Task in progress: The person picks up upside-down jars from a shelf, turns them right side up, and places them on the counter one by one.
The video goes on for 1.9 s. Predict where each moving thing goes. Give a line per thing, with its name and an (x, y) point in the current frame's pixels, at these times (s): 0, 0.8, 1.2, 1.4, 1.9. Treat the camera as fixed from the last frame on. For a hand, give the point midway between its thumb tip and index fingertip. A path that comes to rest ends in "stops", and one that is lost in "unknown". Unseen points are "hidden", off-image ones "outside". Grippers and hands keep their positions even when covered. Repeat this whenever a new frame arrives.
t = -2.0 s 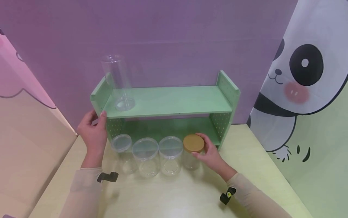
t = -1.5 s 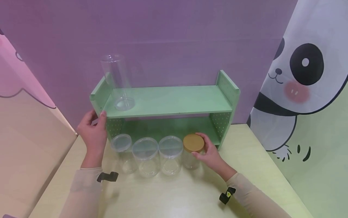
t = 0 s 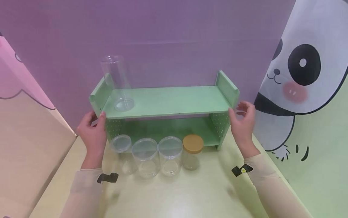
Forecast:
left hand: (100, 110) (99, 111) (99, 110) (96, 111) (113, 102)

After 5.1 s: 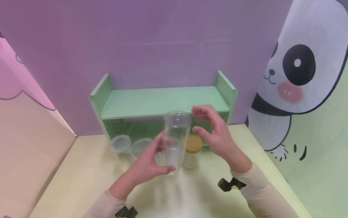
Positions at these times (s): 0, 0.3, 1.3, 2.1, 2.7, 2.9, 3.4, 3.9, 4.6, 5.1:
tall clear plastic jar: (175, 142) (180, 145) (185, 139) (175, 142) (169, 145) (172, 146) (173, 149) (175, 149) (177, 148) (179, 147)
left hand: (167, 146) (172, 152) (164, 151) (148, 137) (164, 124) (170, 126) (173, 130) (175, 131) (156, 125) (104, 112)
right hand: (187, 117) (174, 125) (192, 125) (189, 144) (173, 157) (171, 159) (175, 143) (173, 142) (175, 141) (177, 139)

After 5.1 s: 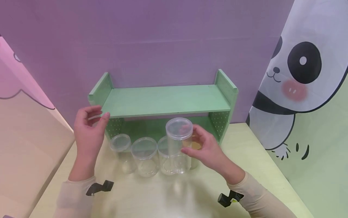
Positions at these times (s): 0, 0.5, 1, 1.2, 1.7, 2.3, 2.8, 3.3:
tall clear plastic jar: (179, 147) (181, 146) (184, 146) (190, 144) (214, 134) (220, 135) (212, 145) (210, 147)
left hand: (103, 111) (95, 108) (97, 107) stops
right hand: (177, 139) (179, 138) (182, 138) (188, 136) (212, 128) (218, 131) (211, 137) (208, 141)

